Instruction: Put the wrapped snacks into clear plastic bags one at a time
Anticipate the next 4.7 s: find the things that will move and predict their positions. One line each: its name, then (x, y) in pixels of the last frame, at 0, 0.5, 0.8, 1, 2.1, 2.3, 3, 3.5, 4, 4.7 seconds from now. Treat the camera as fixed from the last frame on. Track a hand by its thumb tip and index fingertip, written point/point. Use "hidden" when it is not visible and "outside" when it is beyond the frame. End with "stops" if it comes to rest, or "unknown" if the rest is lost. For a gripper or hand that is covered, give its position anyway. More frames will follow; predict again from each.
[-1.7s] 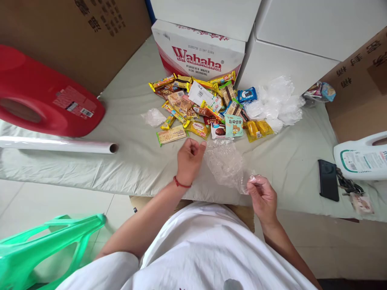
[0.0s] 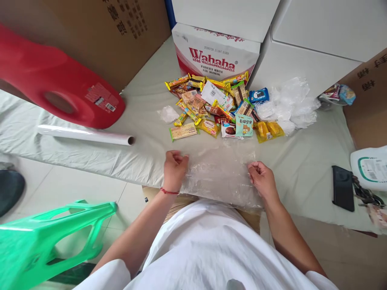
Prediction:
mint green snack packet: (244, 126) (244, 126) (243, 126) (243, 123) (224, 150) (213, 163) (213, 171) stops
green-edged wafer packet: (183, 131) (183, 131) (183, 131) (183, 131) (183, 131) (183, 131) (184, 115) (215, 159) (214, 167) (219, 164)
left hand: (186, 155)/(179, 154) (208, 155)/(211, 147) (209, 159)/(211, 148) (209, 158)/(211, 147) (206, 157)/(207, 145) (203, 157)/(206, 145) (201, 157)/(205, 146) (201, 157)/(205, 146) (200, 158)/(203, 146) (195, 189)/(201, 176)
right hand: (248, 163)/(249, 168) (255, 165)/(255, 170) (252, 128)/(250, 116) (247, 125)/(246, 121) (230, 158)/(222, 146) (211, 184)/(212, 160) (186, 116)/(190, 116) (215, 157)/(214, 150) (209, 177)/(204, 161) (222, 214)/(217, 184)

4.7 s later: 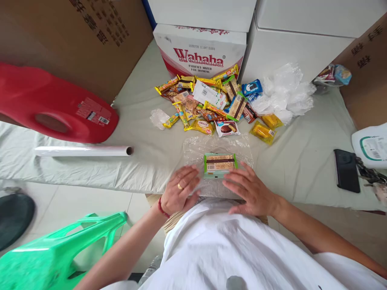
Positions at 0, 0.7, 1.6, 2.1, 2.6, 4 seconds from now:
clear plastic wrap sheet: (218, 164) (215, 157) (217, 156) (216, 164) (221, 167) (230, 164)
mint green snack packet: (219, 173) (219, 173) (219, 173) (219, 173) (219, 173) (231, 164)
left hand: (199, 190)/(203, 178) (184, 153)/(179, 148) (213, 168)/(221, 161) (213, 171)/(217, 173) unknown
right hand: (228, 212)/(220, 184) (241, 155)/(245, 162) (219, 137)/(215, 135) (223, 170)/(219, 169) (223, 177)/(209, 172) (244, 165)/(233, 162)

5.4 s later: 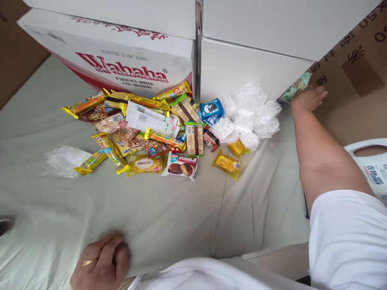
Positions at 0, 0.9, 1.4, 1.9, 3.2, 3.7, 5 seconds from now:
clear plastic wrap sheet: hidden (238, 130) (161, 212) (167, 204) (189, 207) (201, 207) (178, 222)
left hand: (120, 241)/(125, 239) (106, 255)/(119, 251) (142, 215)/(154, 200) (149, 217)/(151, 204) (159, 225)/(152, 239) (185, 225)/(189, 213) (140, 235)/(142, 226)

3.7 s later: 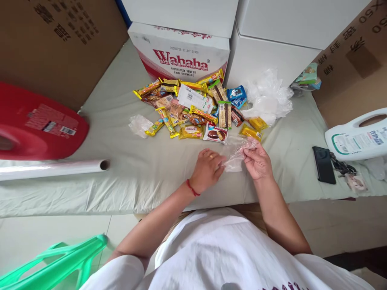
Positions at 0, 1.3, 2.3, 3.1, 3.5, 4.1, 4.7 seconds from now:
clear plastic wrap sheet: (236, 153) (227, 154) (221, 170) (224, 180) (216, 186) (220, 185) (229, 174)
left hand: (225, 167)/(227, 159) (210, 151)/(205, 153) (189, 155)/(197, 157) (208, 166)/(206, 165) (204, 165)/(204, 165) (208, 158)/(208, 163) (223, 163)/(222, 168)
right hand: (245, 150)/(251, 140) (240, 164)/(235, 155) (207, 163)/(207, 165) (205, 165)/(205, 164) (212, 159)/(214, 162) (212, 164)/(210, 165) (232, 152)/(232, 158)

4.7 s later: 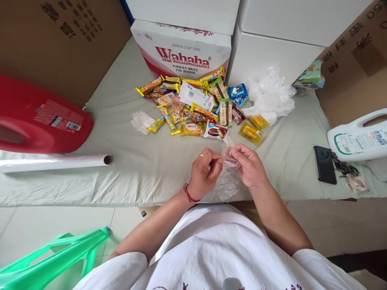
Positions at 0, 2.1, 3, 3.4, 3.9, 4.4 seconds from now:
clear plastic wrap sheet: (227, 171) (211, 175) stops
right hand: (231, 149)/(231, 155) (226, 176)/(229, 160) (236, 146)/(237, 151) (232, 149)/(233, 153) (237, 141)/(239, 136) (199, 104)/(201, 95)

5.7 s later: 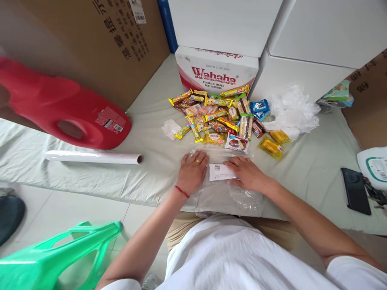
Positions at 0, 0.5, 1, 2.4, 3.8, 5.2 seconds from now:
clear plastic wrap sheet: (229, 185) (229, 185) (229, 185) (220, 166) (221, 172) (227, 169)
pink snack packet: (197, 111) (196, 110) (228, 161) (228, 172) (225, 170) (230, 169)
left hand: (206, 166)/(210, 156) (204, 166)/(210, 157) (203, 166)/(210, 157) (197, 164)/(193, 166) (207, 174)/(211, 178) (225, 172)/(214, 165)
right hand: (227, 178)/(224, 164) (202, 113)/(199, 111) (226, 155)/(222, 156) (250, 163)/(249, 166) (228, 180)/(220, 179) (244, 170)/(245, 168)

